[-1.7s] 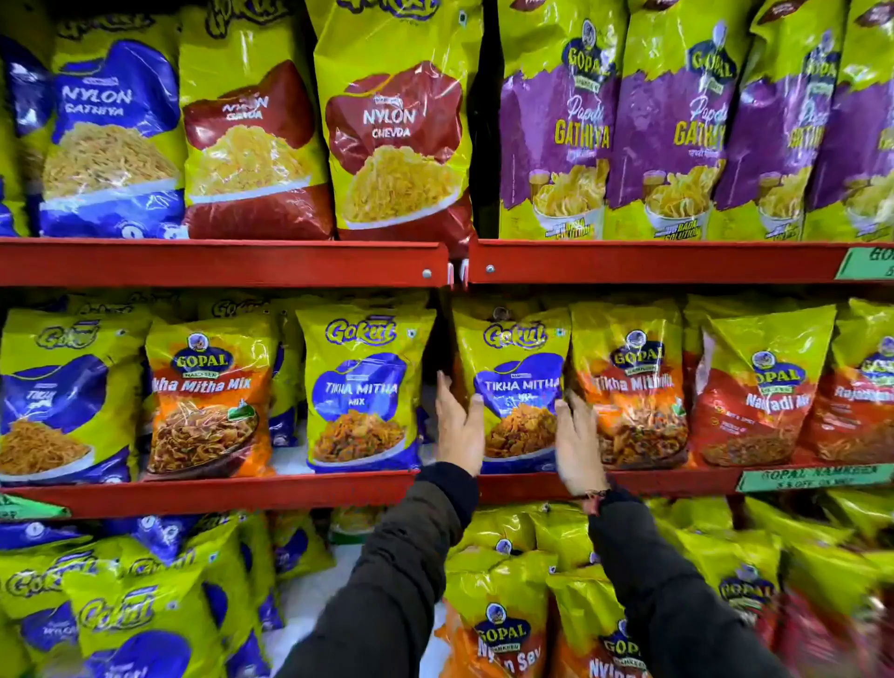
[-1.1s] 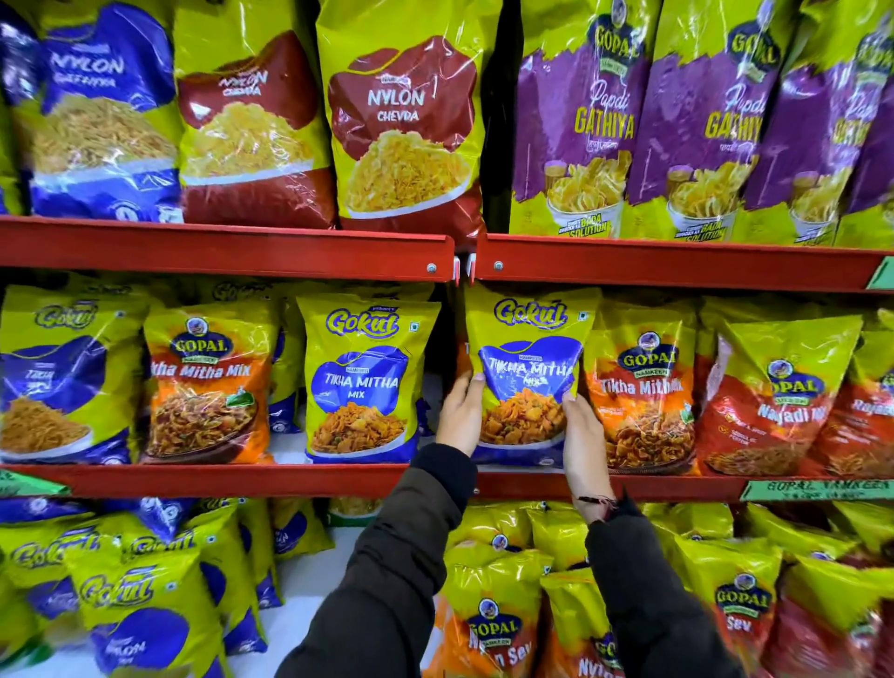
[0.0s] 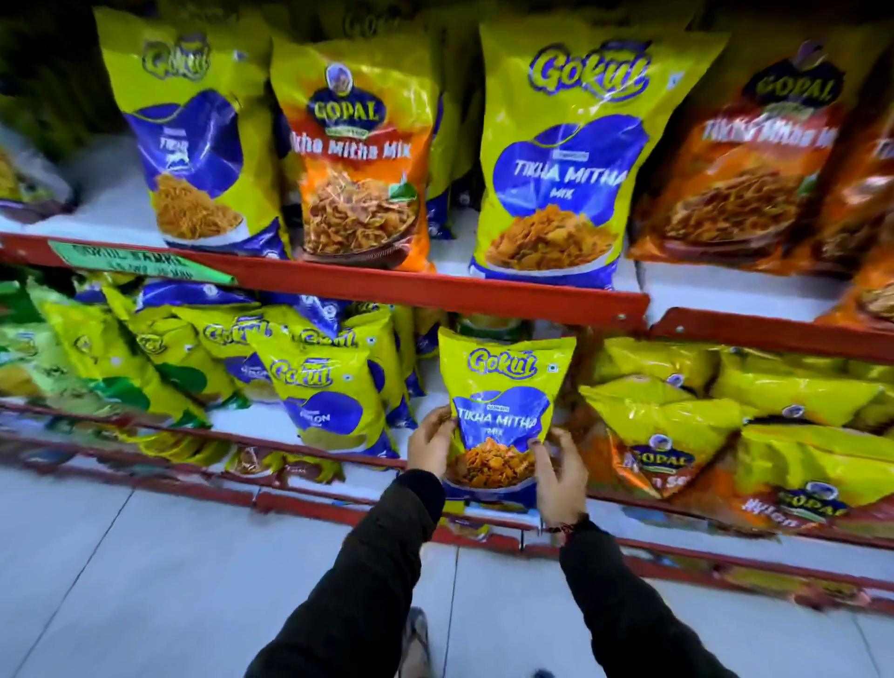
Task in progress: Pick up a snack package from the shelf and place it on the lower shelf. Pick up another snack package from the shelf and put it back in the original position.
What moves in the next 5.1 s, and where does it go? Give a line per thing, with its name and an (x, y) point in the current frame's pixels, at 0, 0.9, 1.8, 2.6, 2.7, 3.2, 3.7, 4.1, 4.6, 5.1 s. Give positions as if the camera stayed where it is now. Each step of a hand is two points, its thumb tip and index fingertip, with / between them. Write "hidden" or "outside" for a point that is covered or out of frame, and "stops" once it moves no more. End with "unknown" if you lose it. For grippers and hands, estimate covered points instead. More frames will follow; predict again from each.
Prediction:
yellow and blue Gokul Tikha Mitha Mix packet: (500, 417) (492, 394) (492, 412) (492, 412) (492, 412) (492, 412) (492, 412) (492, 412) hidden hidden
yellow and orange Gopal Tikha Mitha Mix packet: (359, 157) (359, 157) (365, 167) (415, 196) (458, 239) (596, 371) (652, 400) (748, 334) (850, 184) (787, 197)
left hand: (450, 429)/(455, 418) (455, 385)/(456, 363) (297, 113)/(304, 123) (325, 108)/(300, 91) (370, 157)/(346, 141) (500, 292)/(492, 294) (561, 305)/(550, 305) (658, 224)/(648, 232) (787, 80)/(775, 85) (740, 111)/(717, 108)
right hand: (530, 440)/(534, 438) (516, 390)/(515, 373) (415, 109)/(418, 125) (513, 114)/(503, 120) (561, 160)/(549, 162) (734, 310)/(714, 312) (801, 338)/(781, 342) outside outside outside

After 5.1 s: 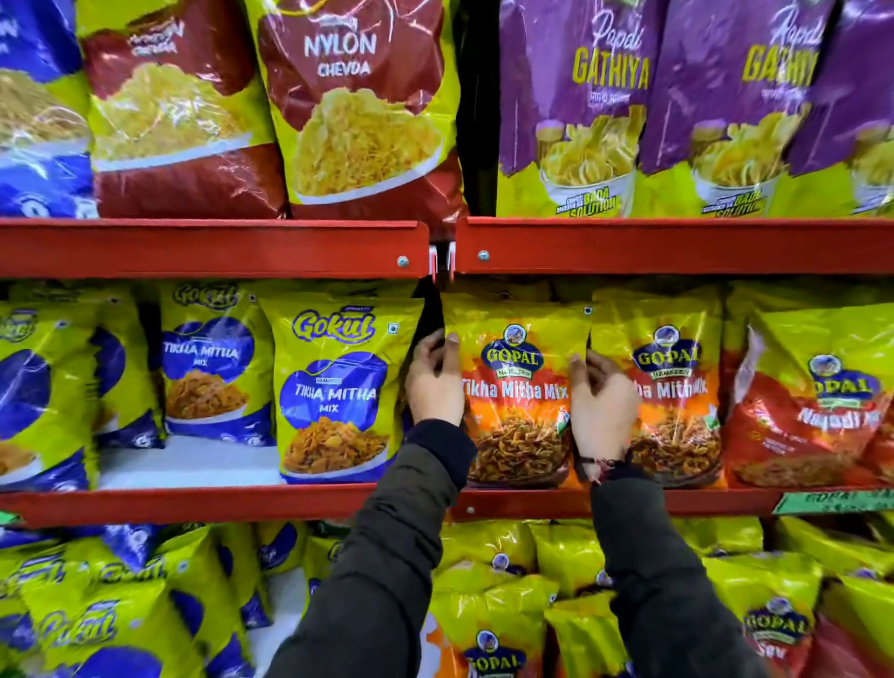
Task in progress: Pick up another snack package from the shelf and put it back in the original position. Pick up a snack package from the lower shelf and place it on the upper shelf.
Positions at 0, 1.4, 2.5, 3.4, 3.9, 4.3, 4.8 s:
yellow and blue Gokul Tikha Mitha Mix packet: hidden (354, 619) (110, 489) (180, 394) (192, 389) (190, 395) (185, 388)
left hand: (453, 340)/(447, 337) (307, 604)/(328, 624) outside/(35, 497) (98, 349)/(123, 359) (125, 327)/(122, 341) (106, 335)/(115, 329) (150, 400)/(150, 352)
right hand: (578, 357)/(579, 358) (360, 609)/(365, 627) (167, 499)/(163, 485) (221, 359)/(247, 343) (246, 330)/(250, 342) (235, 345)/(259, 328) (182, 409)/(205, 359)

